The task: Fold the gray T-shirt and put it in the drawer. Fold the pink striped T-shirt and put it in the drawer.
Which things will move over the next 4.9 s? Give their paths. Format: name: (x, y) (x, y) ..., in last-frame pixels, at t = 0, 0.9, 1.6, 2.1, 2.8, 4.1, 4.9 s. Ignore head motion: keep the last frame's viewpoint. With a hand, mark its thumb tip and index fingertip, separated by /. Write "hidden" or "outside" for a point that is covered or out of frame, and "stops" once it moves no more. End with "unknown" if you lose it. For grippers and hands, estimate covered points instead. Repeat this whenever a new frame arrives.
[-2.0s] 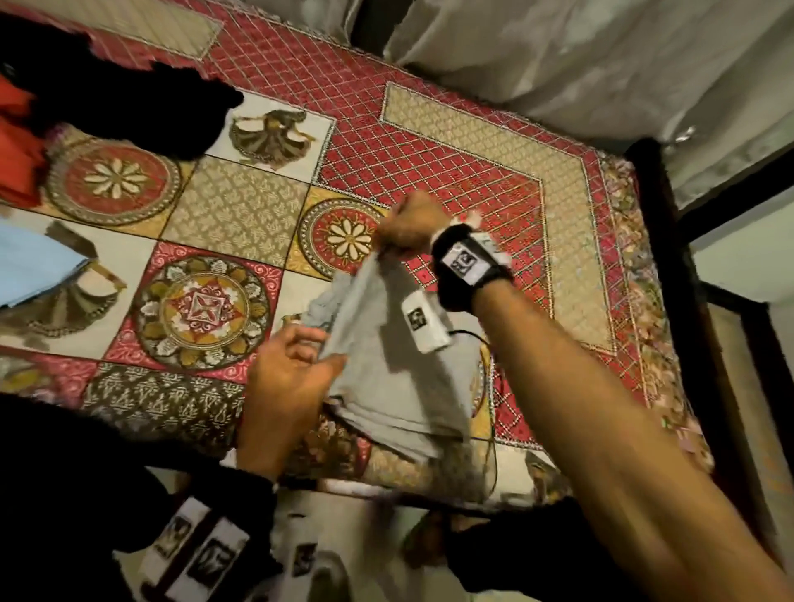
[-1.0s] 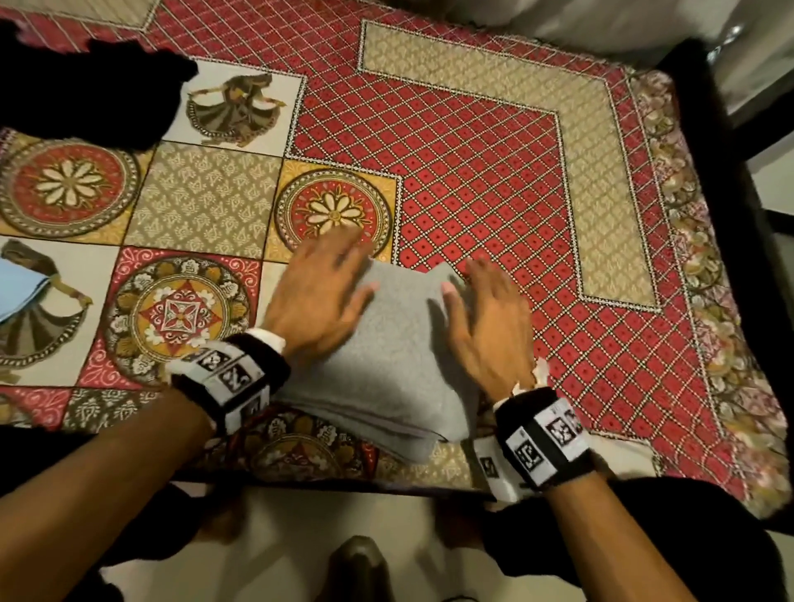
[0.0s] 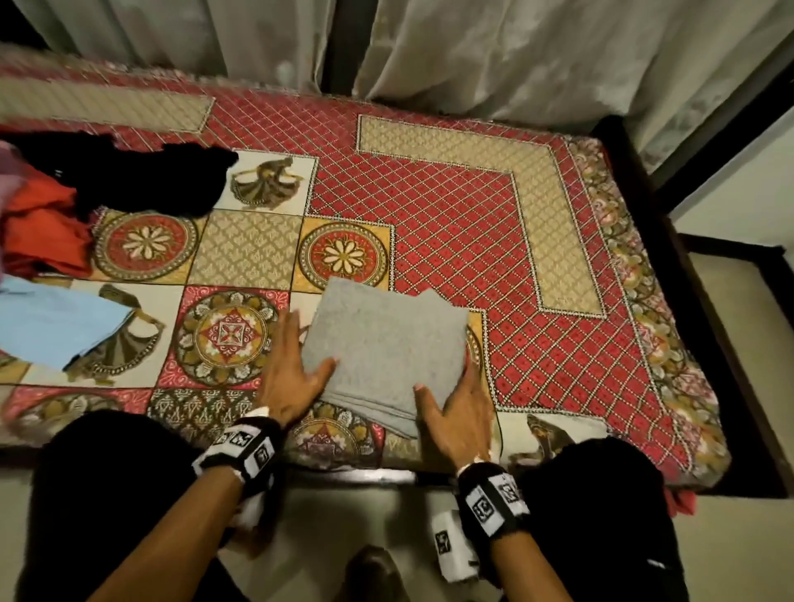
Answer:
gray T-shirt: (385, 353) (479, 336) hidden hidden hidden hidden hidden
left hand: (337, 354)/(296, 309) (410, 289)/(407, 304) unknown
right hand: (421, 382)/(467, 357) (572, 340)/(553, 348) unknown

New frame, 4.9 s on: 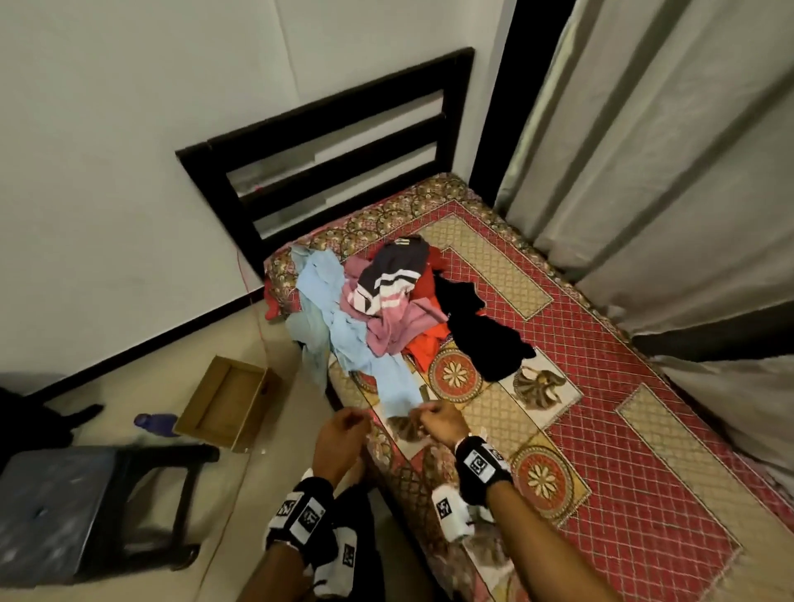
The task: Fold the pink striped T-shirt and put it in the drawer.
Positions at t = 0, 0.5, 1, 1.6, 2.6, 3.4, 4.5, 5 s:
pink striped long-sleeved T-shirt: (391, 298) (391, 296) (513, 312) outside outside (543, 422) (547, 463) (563, 535)
left hand: (371, 421)/(375, 422) (357, 333)/(359, 328) (515, 294)/(531, 263) outside outside (473, 438)/(462, 418) outside outside
right hand: (412, 418)/(409, 425) (375, 310)/(371, 310) (632, 253)/(635, 238) outside outside (724, 282)/(728, 287) (737, 507)/(751, 520) outside

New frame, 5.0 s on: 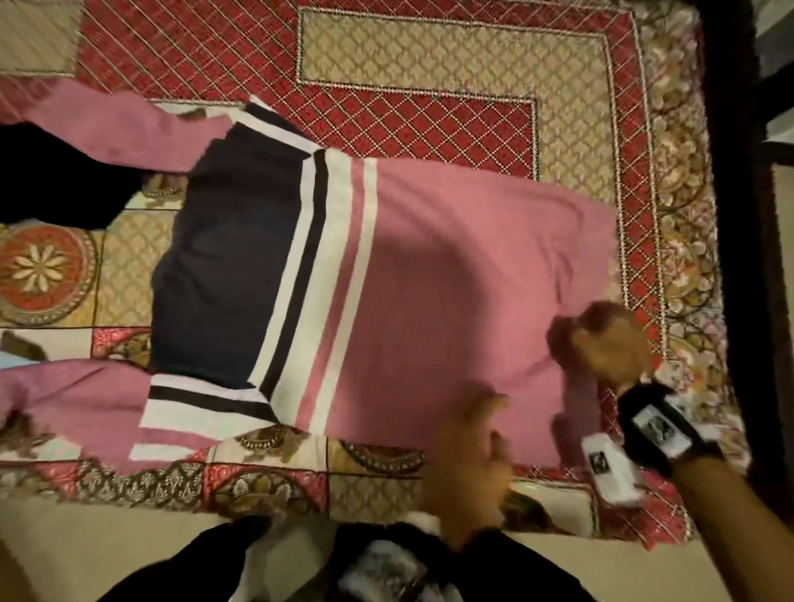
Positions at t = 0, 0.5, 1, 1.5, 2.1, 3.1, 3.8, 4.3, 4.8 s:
pink striped long-sleeved T-shirt: (378, 298) (374, 298) (372, 326) (375, 335) (375, 335) (351, 371) (355, 416) (349, 400) (275, 395)
left hand: (480, 437)/(495, 396) (190, 385)/(166, 393) (166, 472)/(160, 477) (232, 422)/(227, 370) (249, 243)/(227, 200) (120, 238)/(86, 233) (145, 471)/(137, 457) (277, 463)/(301, 429) (281, 464)/(284, 458)
right hand: (562, 318)/(580, 335) (566, 426)/(568, 424) (589, 469)/(607, 429) (543, 427)/(544, 400) (515, 270)/(541, 223) (616, 323)/(613, 312) (581, 511)/(575, 491) (422, 364)/(430, 371) (158, 219)/(159, 226)

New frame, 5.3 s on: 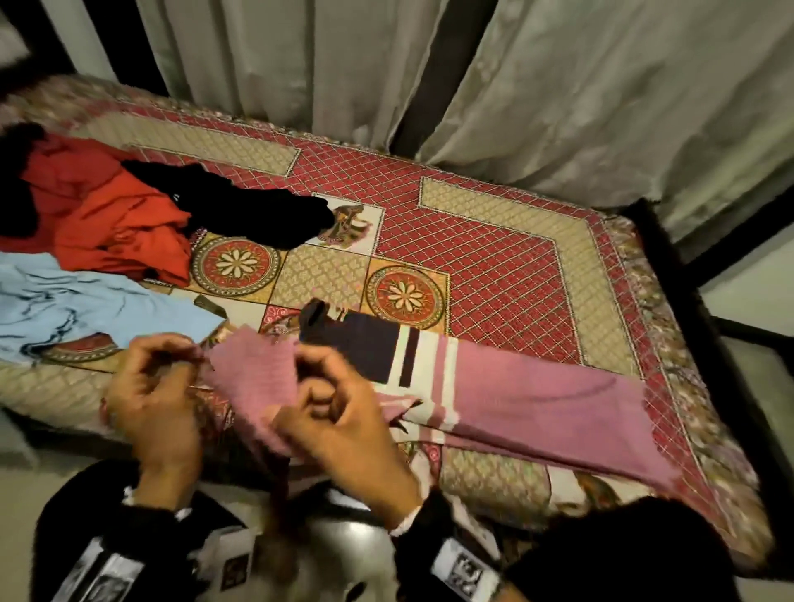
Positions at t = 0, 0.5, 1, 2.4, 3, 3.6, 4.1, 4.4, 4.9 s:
pink striped long-sleeved T-shirt: (447, 391) (460, 407) (518, 402) (456, 400) (464, 419) (530, 558) outside (571, 581) (554, 519)
left hand: (194, 368)/(203, 355) (293, 365)/(309, 379) (431, 311)/(459, 295) (340, 363)/(331, 338) (183, 402)/(198, 406) outside outside outside outside
right hand: (274, 418)/(283, 366) (356, 436)/(353, 420) (453, 338)/(444, 327) (564, 390)/(593, 376) (386, 452)/(387, 417) outside outside outside outside

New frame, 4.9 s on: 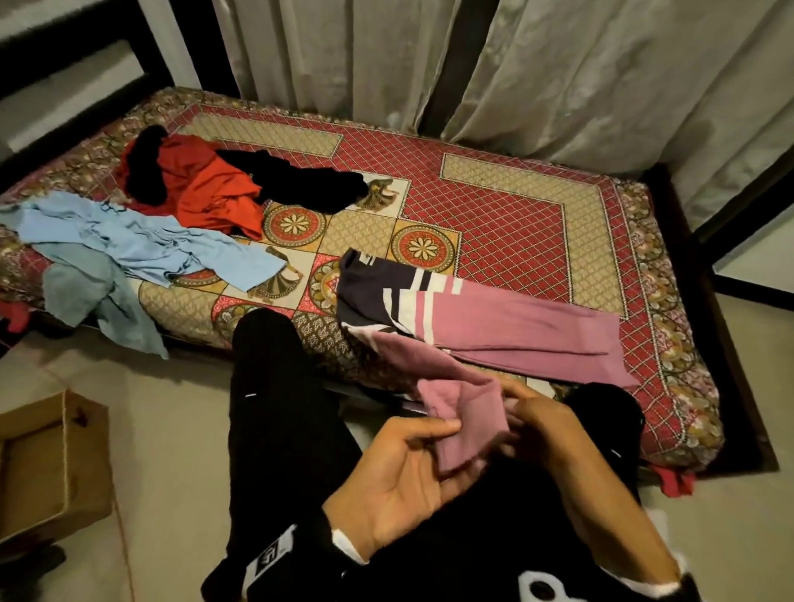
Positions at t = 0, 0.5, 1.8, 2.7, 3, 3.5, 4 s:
pink striped long-sleeved T-shirt: (469, 325) (490, 297) (458, 316) (435, 297) (432, 304) (446, 290) (376, 280)
left hand: (464, 438)/(485, 419) (468, 391)/(463, 384) (418, 299)/(409, 273) (446, 306)/(453, 292) (470, 335)/(477, 315) (455, 282)/(461, 279) (351, 244)/(345, 250)
right hand: (474, 400)/(461, 381) (583, 303)/(574, 267) (578, 331)/(610, 341) (491, 285)/(509, 283) (495, 309)/(520, 303) (506, 288)/(514, 289) (336, 272)/(344, 268)

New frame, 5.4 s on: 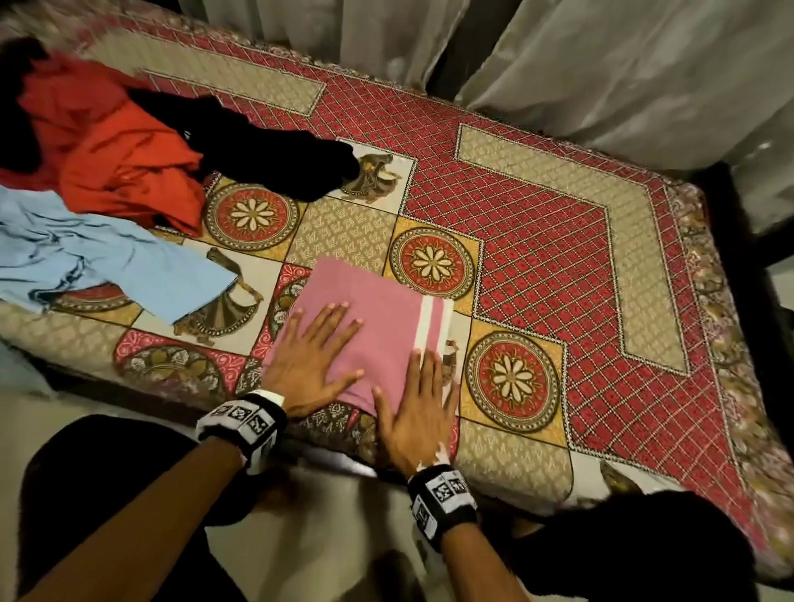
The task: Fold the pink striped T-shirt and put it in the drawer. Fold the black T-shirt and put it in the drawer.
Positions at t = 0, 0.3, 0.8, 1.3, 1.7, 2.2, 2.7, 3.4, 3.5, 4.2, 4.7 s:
pink striped long-sleeved T-shirt: (362, 335) (362, 335) (377, 333) outside hidden hidden hidden hidden hidden hidden hidden
left hand: (361, 369)/(360, 318) (343, 342)/(318, 293) (354, 313)/(343, 321) unknown
right hand: (379, 385)/(418, 352) (402, 384)/(442, 357) (424, 381)/(420, 375) unknown

